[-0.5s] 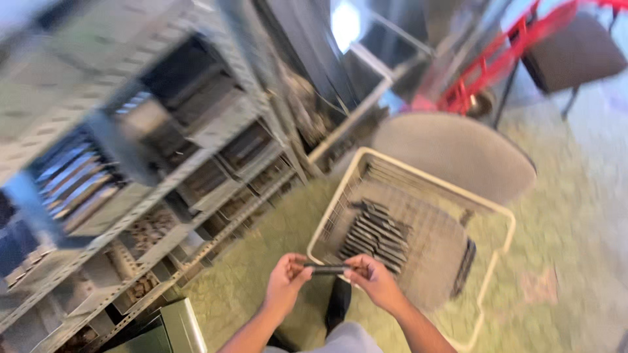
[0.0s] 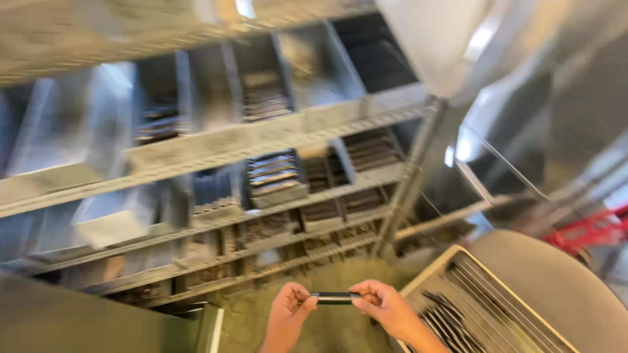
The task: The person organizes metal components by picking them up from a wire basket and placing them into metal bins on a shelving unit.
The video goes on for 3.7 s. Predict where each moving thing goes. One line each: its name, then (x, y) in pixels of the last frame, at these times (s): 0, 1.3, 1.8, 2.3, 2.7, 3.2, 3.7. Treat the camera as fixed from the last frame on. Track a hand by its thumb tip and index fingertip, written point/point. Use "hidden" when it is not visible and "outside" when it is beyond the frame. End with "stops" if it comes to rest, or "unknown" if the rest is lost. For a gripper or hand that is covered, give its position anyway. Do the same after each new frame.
short black metal pipe nipple: (335, 298) (28, 219) (47, 134) (100, 97) (136, 97) (128, 102) (128, 102)
left hand: (314, 297)/(307, 297) (131, 195)/(125, 201) (120, 160)/(109, 139) (161, 159)/(152, 136) (164, 156)/(154, 134) (153, 160)/(144, 135) (133, 249)/(120, 221)
right hand: (354, 301)/(350, 292) (174, 198)/(178, 180) (169, 125)/(172, 112) (168, 96)/(167, 85) (182, 103)/(182, 95) (184, 96)/(183, 97) (211, 218)/(218, 193)

